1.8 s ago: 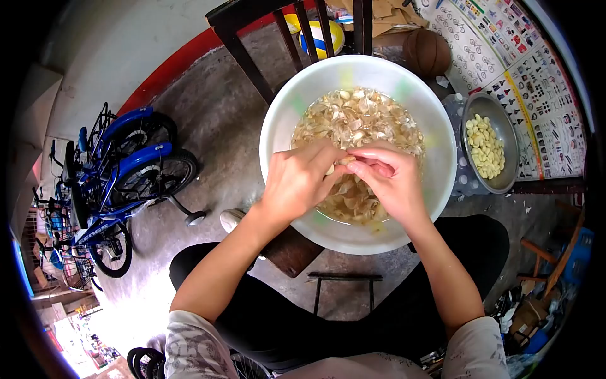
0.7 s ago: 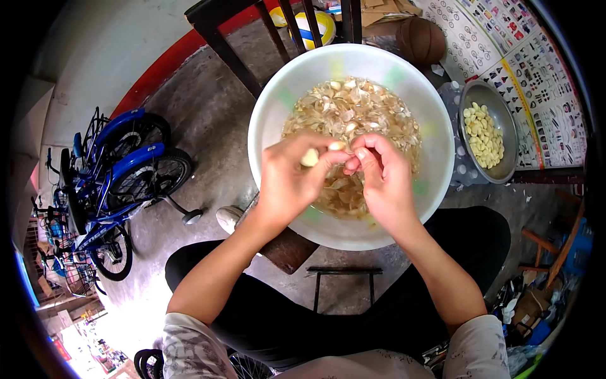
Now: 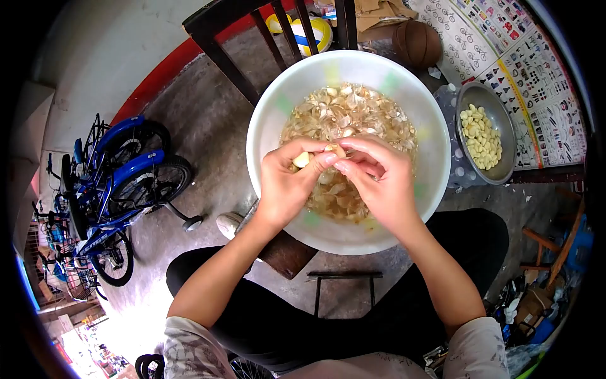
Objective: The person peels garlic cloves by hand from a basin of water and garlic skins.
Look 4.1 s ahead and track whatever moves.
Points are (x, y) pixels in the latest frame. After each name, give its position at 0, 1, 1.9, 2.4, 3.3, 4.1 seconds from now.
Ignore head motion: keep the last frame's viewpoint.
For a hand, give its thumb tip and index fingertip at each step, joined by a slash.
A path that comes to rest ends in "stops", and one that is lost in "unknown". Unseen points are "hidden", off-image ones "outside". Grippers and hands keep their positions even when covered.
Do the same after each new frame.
handful of peeled garlic cloves: (302, 159) (304, 170) (305, 173) (307, 169) (308, 162) (307, 168)
garlic clove: (335, 151) (336, 164) (347, 152) hidden hidden hidden
left hand: (334, 157)/(331, 150) (329, 152)/(336, 158) (319, 147)/(327, 149) (320, 194)/(312, 185) (341, 160)/(335, 153) (332, 157)/(335, 147)
right hand: (339, 166)/(339, 145) (339, 171)/(345, 171) (353, 155)/(351, 130) (355, 203)/(356, 194) (337, 165)/(335, 150) (344, 164)/(348, 161)

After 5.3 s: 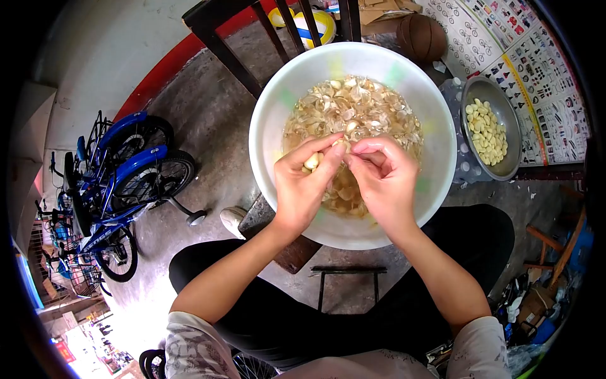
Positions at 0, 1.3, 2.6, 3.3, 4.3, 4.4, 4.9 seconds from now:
handful of peeled garlic cloves: (312, 162) (306, 154) (324, 167) (293, 137) (320, 160) (320, 162) (324, 168)
garlic clove: (342, 146) (355, 142) (351, 145) (346, 142) (342, 146) (342, 148) (349, 155)
left hand: (334, 150)/(342, 138) (325, 141)/(325, 148) (335, 156)/(337, 148) (320, 130)/(322, 138) (340, 155)/(336, 137) (333, 155)/(335, 140) (330, 161)/(340, 141)
right hand: (348, 156)/(354, 150) (360, 146)/(365, 127) (356, 149)/(349, 134) (361, 148)/(347, 136) (348, 154)/(345, 139) (347, 153)/(345, 139) (361, 148)/(357, 147)

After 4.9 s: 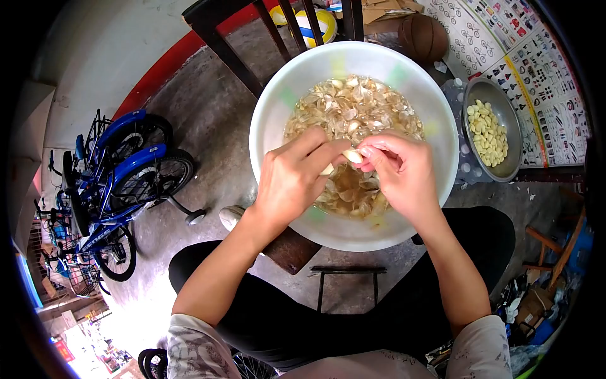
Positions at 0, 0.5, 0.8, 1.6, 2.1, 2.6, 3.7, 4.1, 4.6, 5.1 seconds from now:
handful of peeled garlic cloves: (327, 170) (331, 177) (329, 179) (312, 147) (319, 151) (318, 157) (308, 152) (321, 162) (296, 150) (304, 158)
garlic clove: (352, 156) (361, 155) (356, 158) (338, 147) (344, 145) (348, 154) (323, 149) hidden hidden hidden
left hand: (332, 162)/(344, 142) (354, 169)/(361, 139) (352, 169)/(362, 147) (336, 143)/(344, 141) (345, 142)/(351, 145) (350, 153)/(348, 157) (318, 136)/(327, 150) (331, 156)/(330, 155) (299, 127)/(302, 131) (325, 147)/(324, 167)
right hand: (365, 150)/(360, 148) (368, 146)/(368, 146) (367, 151)/(365, 154) (371, 168)/(358, 154) (362, 154)/(361, 146) (369, 156)/(368, 145) (340, 161)/(327, 156) (336, 170)/(334, 166) (360, 213)/(354, 206) (349, 187)/(345, 177)

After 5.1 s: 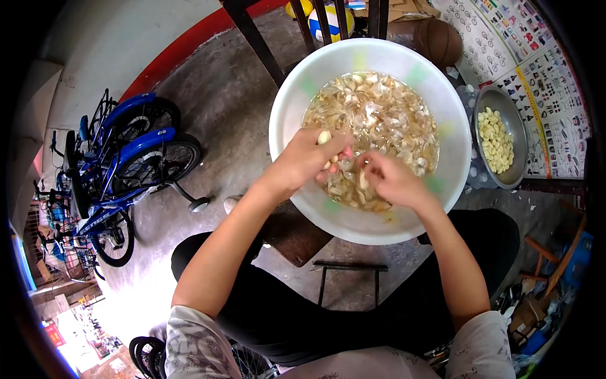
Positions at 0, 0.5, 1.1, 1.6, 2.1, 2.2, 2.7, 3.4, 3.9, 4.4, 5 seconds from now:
handful of peeled garlic cloves: (327, 148) (350, 157) (350, 160) (353, 161) (348, 156) (344, 153) (328, 142) (330, 147) (339, 151) (310, 137) (314, 138)
garlic clove: (364, 180) (369, 146) (369, 149) (372, 155) (370, 149) (370, 147) (351, 133) (348, 134) (340, 125) (331, 116) (336, 121)
left hand: (349, 138)/(345, 158) (367, 157)/(366, 144) (369, 158)/(365, 143) (379, 169)/(374, 148) (369, 158)/(378, 143) (364, 156)/(376, 144) (348, 132)/(359, 130) (344, 126)/(352, 130) (362, 140)/(366, 139) (320, 111)/(333, 108) (328, 115)/(335, 110)
right hand: (365, 181)/(361, 170) (377, 149)/(369, 143) (378, 153)/(373, 149) (377, 156)/(377, 154) (381, 155)/(380, 151) (381, 154)/(382, 150) (394, 144)/(396, 140) (380, 155)/(377, 144) (366, 146)/(367, 148) (371, 146)/(368, 151) (384, 186)/(373, 173)

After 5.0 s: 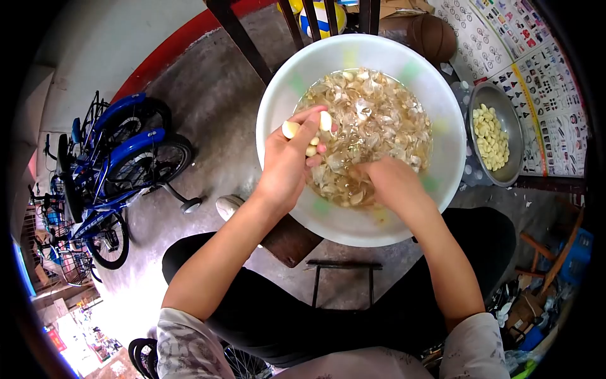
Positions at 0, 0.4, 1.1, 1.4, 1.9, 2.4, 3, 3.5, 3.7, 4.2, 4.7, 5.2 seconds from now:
handful of peeled garlic cloves: (301, 138) (325, 146) (314, 151) (314, 149) (323, 151) (305, 142) (318, 145) (333, 156) (336, 159) (347, 169) (348, 169) (350, 177)
garlic clove: (325, 120) (359, 145) (349, 140) (350, 144) (360, 154) (322, 122) (339, 132) (355, 147) (352, 153) hidden hidden hidden
large yellowish garlic clove: hidden hidden hidden hidden hidden hidden hidden hidden hidden (382, 156) (368, 149) (368, 151)
left hand: (316, 114)/(324, 109) (355, 137)/(355, 125) (340, 135)/(342, 138) (339, 134)/(339, 134) (357, 152)/(362, 148) (311, 115)/(322, 114) (329, 122)/(335, 122) (346, 133)/(351, 136) (349, 137)/(359, 142) (363, 161)/(372, 166) (346, 170)/(365, 138) (336, 179)/(366, 136)
right hand: (376, 186)/(364, 173) (355, 163)/(358, 132) (362, 152)/(367, 143) (367, 146)/(368, 142) (392, 150)/(389, 140) (372, 177)/(374, 187) (387, 179)/(379, 173) (398, 176)/(386, 166) (389, 201)/(381, 193) (381, 166)/(379, 151) (377, 152)/(376, 139) (377, 154)/(376, 144)

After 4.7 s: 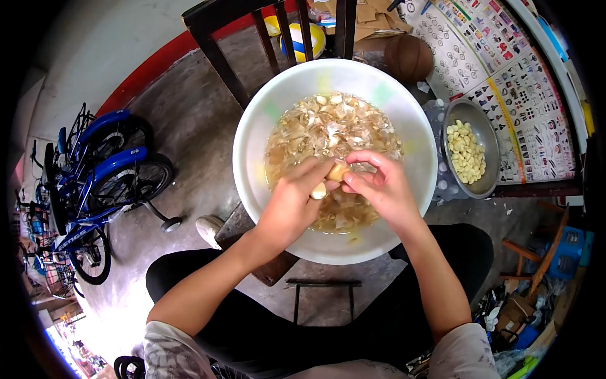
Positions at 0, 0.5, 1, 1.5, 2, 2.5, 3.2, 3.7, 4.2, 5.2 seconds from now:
handful of peeled garlic cloves: (318, 191) (320, 198) (314, 192) (321, 196) (312, 182) (307, 178) (315, 193) (312, 185) (315, 187) (304, 181)
large yellowish garlic clove: (337, 171) (336, 173) (338, 170) (337, 167) (334, 161) (327, 156) (331, 167) (333, 169) (335, 168) (328, 164)
left hand: (316, 192)/(334, 161) (307, 201)/(335, 160) (317, 186)/(338, 154) (306, 195)/(333, 151) (331, 173)/(333, 152) (326, 164)/(330, 157) (327, 180)/(329, 158) (327, 167)/(334, 157) (333, 171)/(342, 162) (322, 164)/(334, 153)
right hand: (345, 174)/(345, 162) (345, 176)/(344, 167) (350, 173)/(348, 161) (345, 177)/(345, 161) (345, 180)/(346, 173) (354, 168)/(350, 161) (345, 172)/(346, 166) (347, 168)/(346, 156) (350, 169)/(350, 164) (349, 191)/(350, 190)

